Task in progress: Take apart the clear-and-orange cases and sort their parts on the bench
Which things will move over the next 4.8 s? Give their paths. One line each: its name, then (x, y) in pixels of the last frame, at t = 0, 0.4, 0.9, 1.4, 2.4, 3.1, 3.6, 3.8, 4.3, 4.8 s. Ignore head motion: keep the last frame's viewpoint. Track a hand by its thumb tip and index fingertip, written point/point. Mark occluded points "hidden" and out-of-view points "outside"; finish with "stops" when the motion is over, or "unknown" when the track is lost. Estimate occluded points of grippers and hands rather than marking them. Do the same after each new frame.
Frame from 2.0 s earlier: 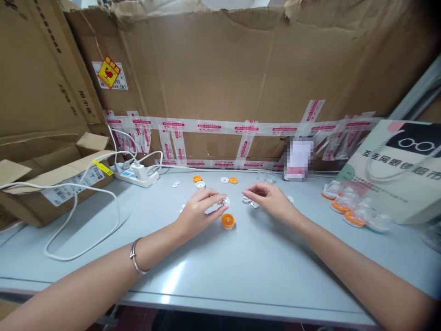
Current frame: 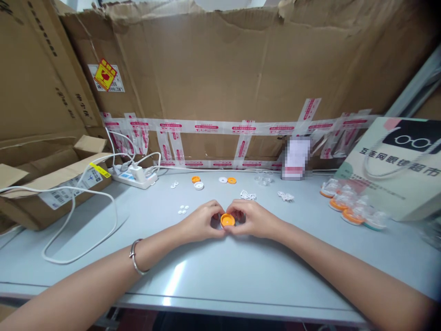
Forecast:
orange round cap: (227, 220) (233, 196) (207, 182) stops
small white gear: hidden hidden hidden hidden hidden (222, 215) (197, 190) (177, 204) (177, 211) (179, 212)
left hand: (226, 232)/(226, 223) (225, 234)/(229, 222) (224, 233)/(228, 222) (225, 233)/(228, 221) (226, 224)/(225, 224) (218, 214)/(221, 217) (192, 196)/(196, 196) (173, 206)/(176, 206) (173, 213)/(173, 213) (178, 214)/(179, 211)
right hand: (229, 229)/(229, 221) (232, 200)/(229, 196) (206, 185)/(209, 185) (221, 190)/(220, 191) (230, 231)/(227, 225) (232, 226)/(226, 219) (231, 229)/(225, 221) (230, 230)/(223, 220) (228, 235)/(223, 223) (228, 237)/(224, 225)

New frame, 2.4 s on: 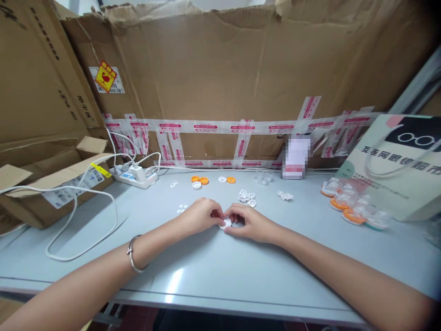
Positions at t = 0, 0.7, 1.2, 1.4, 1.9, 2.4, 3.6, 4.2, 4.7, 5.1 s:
small white gear: hidden (219, 214) (193, 189) (174, 203) (175, 210) (177, 211) hidden hidden hidden hidden
small white gear: hidden hidden hidden hidden hidden hidden hidden (223, 220) (222, 221) (195, 205)
left hand: (224, 223)/(222, 223) (215, 213)/(218, 216) (188, 195)/(193, 195) (171, 205)/(174, 205) (171, 212)/(172, 212) (175, 213)/(177, 210) (155, 268)/(171, 259) (224, 230)/(224, 222) (223, 233)/(224, 224) (221, 233)/(219, 225)
right hand: (227, 230)/(224, 223) (229, 225)/(223, 218) (228, 228)/(223, 219) (227, 229)/(221, 219) (225, 233)/(220, 221) (225, 236)/(221, 223) (242, 221)/(241, 209) (227, 223)/(225, 224) (227, 230)/(227, 225) (197, 206)/(198, 206)

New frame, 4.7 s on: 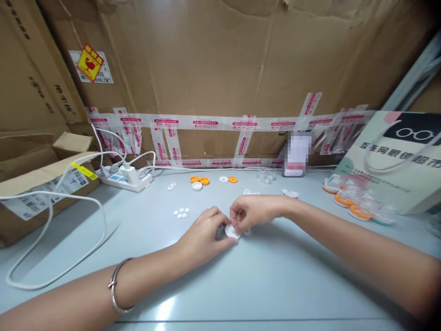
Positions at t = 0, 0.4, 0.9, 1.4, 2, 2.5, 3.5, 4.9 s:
white round gear housing: (232, 232) (231, 232) (231, 233) (233, 233) (236, 226) (234, 227) (229, 229) (230, 189)
small white gear: (234, 226) (200, 208) hidden hidden hidden hidden hidden hidden
white center gear: hidden hidden hidden (232, 228) (234, 223) (206, 209) (165, 189) (169, 191)
left hand: (236, 240)/(235, 228) (233, 240)/(230, 230) (235, 242)/(231, 229) (232, 233)/(235, 233) (228, 224)/(224, 228) (227, 223)/(223, 229) (163, 194)/(163, 194) (218, 226)/(226, 231)
right hand: (241, 236)/(238, 230) (202, 209)/(203, 209) (229, 214)/(226, 211) (237, 244)/(234, 230) (235, 232)/(234, 227) (236, 234)/(235, 229) (232, 240)/(229, 225) (227, 193)/(229, 187)

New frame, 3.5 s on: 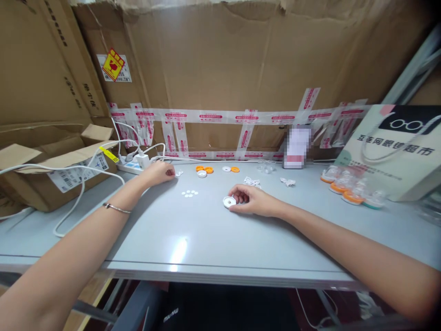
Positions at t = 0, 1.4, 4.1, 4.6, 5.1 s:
white round gear housing: (229, 201) (232, 175) (236, 178) stops
teal and white case base: (374, 204) (374, 204) (374, 204) (374, 204) (376, 222)
clear plastic cup: (378, 197) (378, 197) (378, 197) (378, 197) (383, 213)
left hand: (173, 176)/(173, 177) (220, 199)/(227, 204) (148, 312)/(148, 299) unknown
right hand: (232, 209)/(229, 200) (229, 177)/(231, 174) unknown

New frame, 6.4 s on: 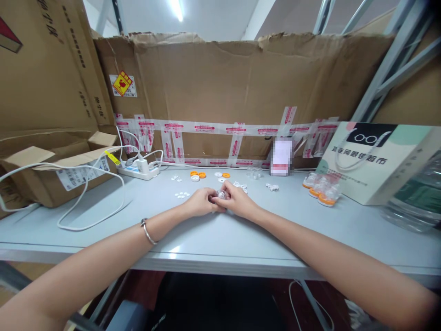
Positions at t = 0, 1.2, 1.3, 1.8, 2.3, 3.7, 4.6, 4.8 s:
clear plastic cup: (222, 195) (223, 196) (224, 196) (254, 165) (271, 174) (264, 179) hidden hidden
white lens basket holder: hidden hidden hidden (221, 199) (221, 198) (226, 187) (221, 168) (223, 169)
left hand: (224, 210)/(217, 206) (224, 212)/(216, 207) (224, 213)/(216, 207) (224, 214)/(221, 206) (224, 213)/(220, 206) (226, 211)/(221, 207) (220, 173)/(224, 167) (222, 173)/(225, 167)
right hand: (214, 200)/(223, 196) (217, 203)/(221, 192) (218, 203)/(220, 190) (248, 172)/(250, 165) (264, 180)/(268, 174) (221, 193)/(220, 196) (221, 172)/(223, 174) (224, 170)/(224, 174)

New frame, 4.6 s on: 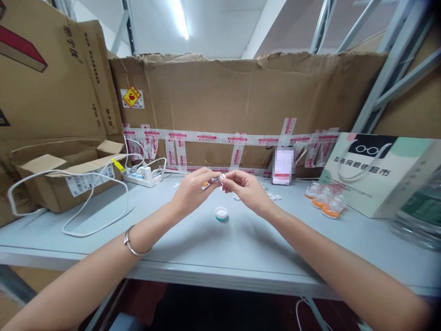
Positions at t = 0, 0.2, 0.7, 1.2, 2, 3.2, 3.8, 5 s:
white lens basket holder: (222, 178) (224, 180) (222, 189) stops
left hand: (221, 183)/(224, 178) (222, 183)/(225, 178) (218, 191)/(223, 189) (220, 194)/(225, 192) (221, 196)/(223, 192) (220, 192)/(219, 191) (221, 194)/(223, 191) (223, 193)/(224, 188)
right hand: (221, 182)/(224, 185) (224, 181)/(225, 184) (223, 188)/(218, 191) (222, 191)/(219, 194) (223, 193)/(222, 196) (225, 190)/(222, 192) (223, 188)/(220, 191) (224, 190)/(224, 192)

